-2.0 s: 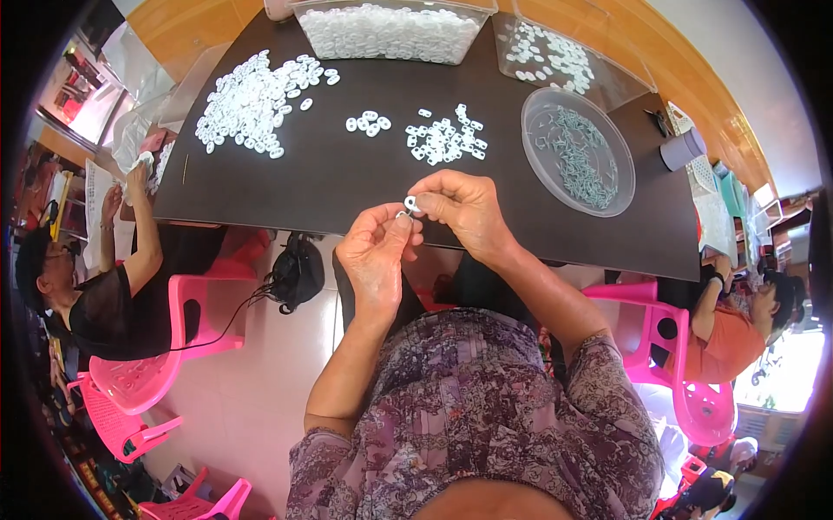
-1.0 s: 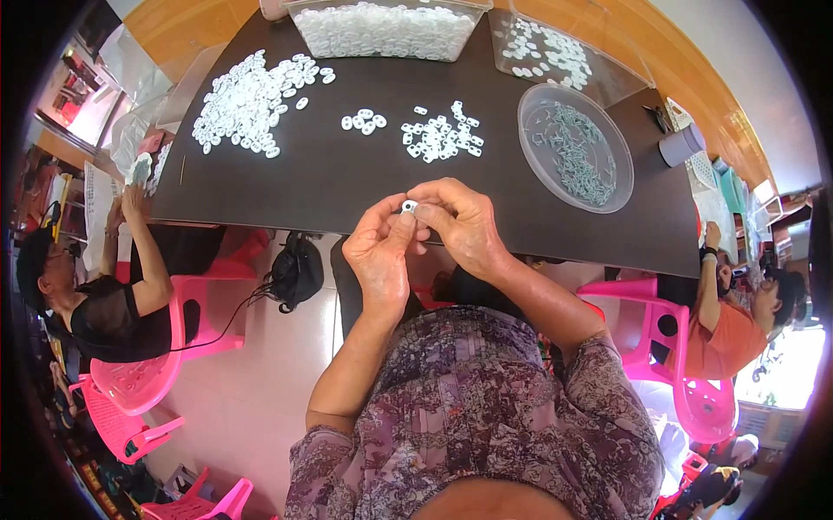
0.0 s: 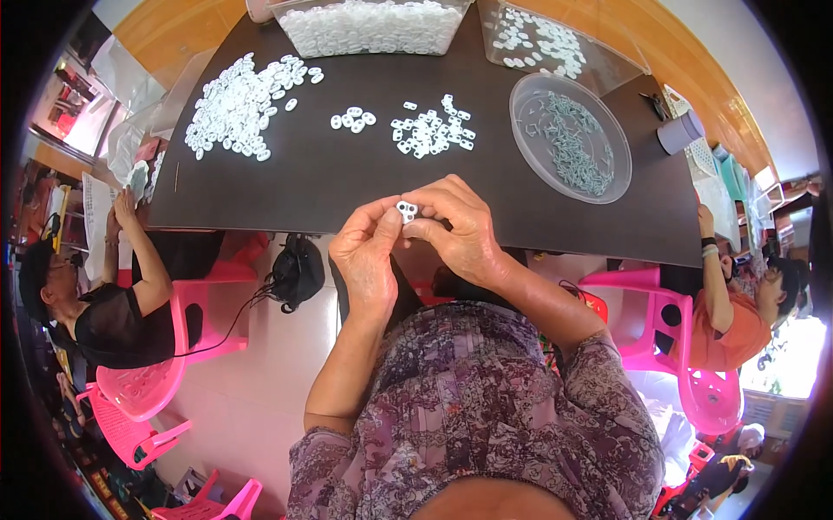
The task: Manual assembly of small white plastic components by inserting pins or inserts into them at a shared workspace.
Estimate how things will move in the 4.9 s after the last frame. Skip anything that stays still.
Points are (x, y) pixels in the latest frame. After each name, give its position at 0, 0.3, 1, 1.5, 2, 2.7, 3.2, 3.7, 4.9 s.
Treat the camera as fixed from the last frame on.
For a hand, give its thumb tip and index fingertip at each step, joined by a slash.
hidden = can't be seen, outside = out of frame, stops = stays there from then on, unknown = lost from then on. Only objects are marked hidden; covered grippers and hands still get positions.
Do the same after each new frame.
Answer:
white oval plastic shell: (406, 208) (406, 210) (403, 215) (404, 217) (405, 223) (408, 224) (522, 68) hidden hidden
left hand: (393, 211)/(397, 199) (393, 213)/(397, 200) (391, 221)/(394, 210) (389, 220)/(392, 208) (388, 232)/(393, 214) (393, 230)/(399, 215) (395, 109)/(402, 100) (406, 100)/(407, 101) (423, 181)/(423, 182)
right hand: (415, 222)/(413, 204) (413, 227)/(410, 203) (410, 230)/(411, 206) (406, 236)/(412, 209) (402, 235)/(413, 210) (406, 229)/(413, 215) (529, 73)/(530, 62) (565, 5)/(566, 2) (530, 121)/(532, 118)

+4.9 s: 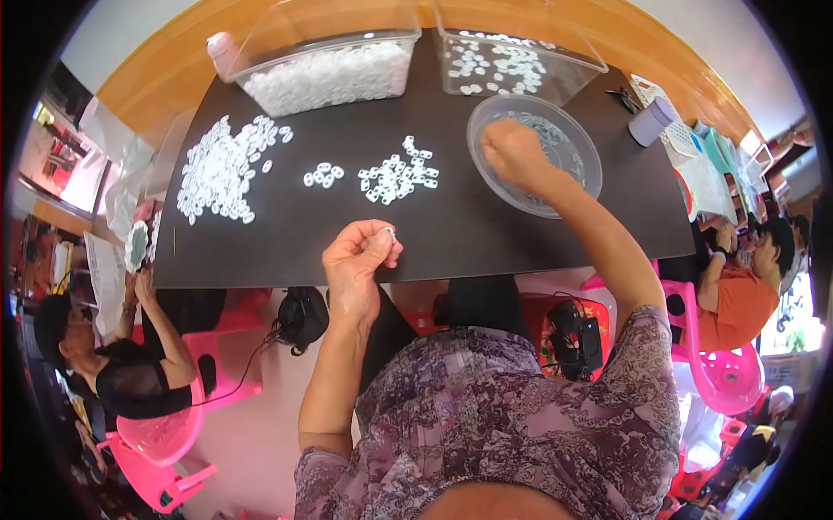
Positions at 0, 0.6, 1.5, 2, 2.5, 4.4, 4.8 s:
white oval plastic shell: (337, 172) (337, 172) (337, 172) (337, 172) (337, 172) (341, 173) (350, 191)
white rectangular plastic insert: (391, 234) (394, 250) (390, 263) (392, 264) (390, 269) (363, 255) (362, 256)
small gray metal spring: hidden (405, 243) (400, 256) (398, 259) (394, 266) (368, 251) (367, 251)
left hand: (388, 229)/(389, 229) (392, 249)/(395, 248) (391, 260)/(392, 258) (392, 264)/(395, 262) (394, 273)/(391, 268) (362, 255)/(364, 250) (360, 256)/(363, 251)
right hand: (490, 148)/(491, 144) (421, 245)/(414, 239) (408, 259)/(406, 248) (406, 262)/(405, 251) (402, 269)/(400, 259) (347, 171)/(342, 165) (353, 192)/(349, 183)

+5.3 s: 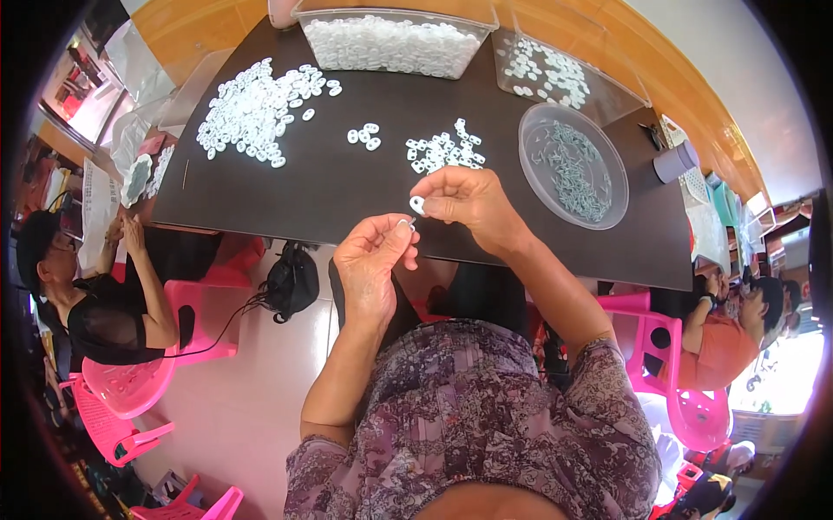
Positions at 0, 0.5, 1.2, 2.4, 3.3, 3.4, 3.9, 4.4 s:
white oval plastic shell: (418, 204) (422, 219) (423, 225) (433, 223) (426, 229) stops
white rectangular plastic insert: (406, 224) (403, 223) (417, 229) (414, 238) stops
left hand: (403, 223)/(407, 221) (400, 222)/(404, 219) (406, 226)/(416, 228) (413, 238)/(410, 228) (417, 244)/(409, 226) stops
right hand: (426, 205)/(416, 194) (430, 216)/(418, 207) (431, 220)/(423, 223) (439, 223)/(431, 218) (434, 229)/(427, 224) stops

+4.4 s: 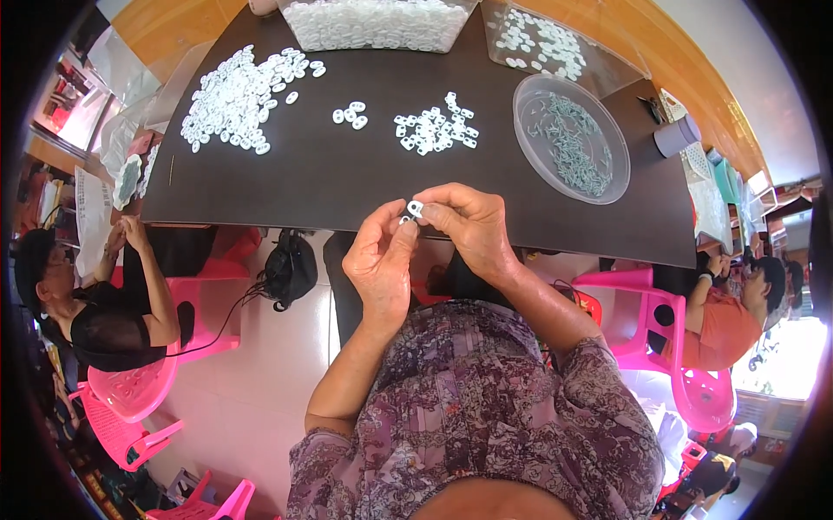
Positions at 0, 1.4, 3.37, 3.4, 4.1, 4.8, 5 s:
white oval plastic shell: (415, 208) (413, 217) (418, 221) (417, 220) (417, 226) (405, 225) (407, 225)
white rectangular plastic insert: (405, 220) (413, 226) (418, 231) (418, 231) (417, 234) (407, 234) (410, 234)
left hand: (412, 223)/(401, 203) (408, 226)/(406, 208) (410, 229)/(406, 202) (410, 229)/(405, 203) (405, 235)/(409, 216) (392, 232)/(394, 213) (393, 234)/(396, 213)
right hand: (426, 210)/(418, 203) (420, 231)/(414, 212) (416, 240)/(422, 211) (416, 241)/(422, 211) (417, 242)/(423, 212) (406, 242)/(411, 213) (405, 241)/(414, 217)

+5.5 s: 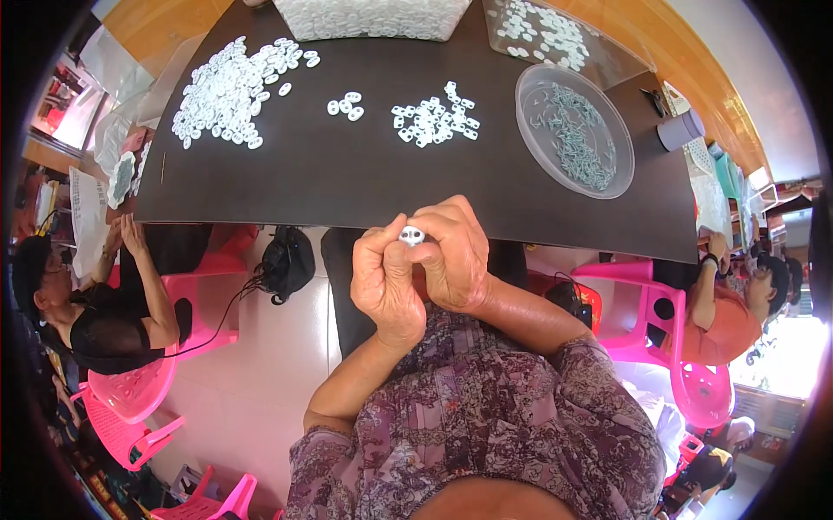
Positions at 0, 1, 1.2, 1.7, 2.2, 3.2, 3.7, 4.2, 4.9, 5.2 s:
white oval plastic shell: (411, 234) (482, 152) (525, 77) hidden hidden hidden hidden hidden hidden hidden
white rectangular plastic insert: hidden hidden hidden hidden (396, 122) (424, 149) (426, 189) stops
white oval plastic shell: (353, 97) (353, 97) (350, 97) (382, 117) stops
white oval plastic shell: (355, 113) (355, 113) (351, 112) (375, 147) stops
left hand: (397, 247)/(398, 223) (333, 124)/(336, 102) (339, 112)/(343, 92) (359, 133)/(374, 112) (382, 125)/(392, 117) (421, 141)/(424, 146) (430, 185)/(429, 189) stops
right hand: (408, 246)/(415, 222) (492, 154)/(491, 145) (536, 81)/(533, 67) outside (567, 4)/outside (453, 158)/(452, 149) (515, 153)/(515, 145) (535, 124)/(535, 124) (543, 125)/(544, 125) (527, 120)/(523, 109)

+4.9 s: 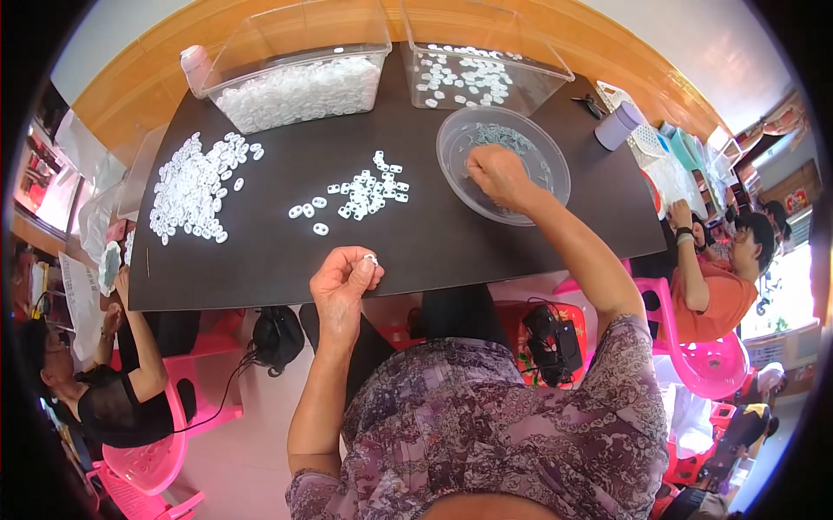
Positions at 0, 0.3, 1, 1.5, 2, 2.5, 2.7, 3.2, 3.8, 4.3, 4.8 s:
white rectangular plastic insert: (371, 259) (370, 258) (370, 260) (368, 258) (365, 257) (368, 267) (369, 269) (362, 274) (357, 275) (354, 278) (348, 276)
small gray metal spring: hidden hidden hidden hidden (453, 191) (377, 264) (376, 267) (369, 270) (363, 271) (359, 274) hidden
right hand: (474, 169)/(475, 169) (458, 168)/(452, 159) (452, 172)/(453, 170) (466, 175)/(469, 171) (462, 198)/(456, 185) (384, 266)/(380, 253) (382, 267)/(380, 255) (376, 272)/(373, 260) (373, 276)/(369, 263) (366, 278)/(364, 266) (363, 273)/(362, 271)

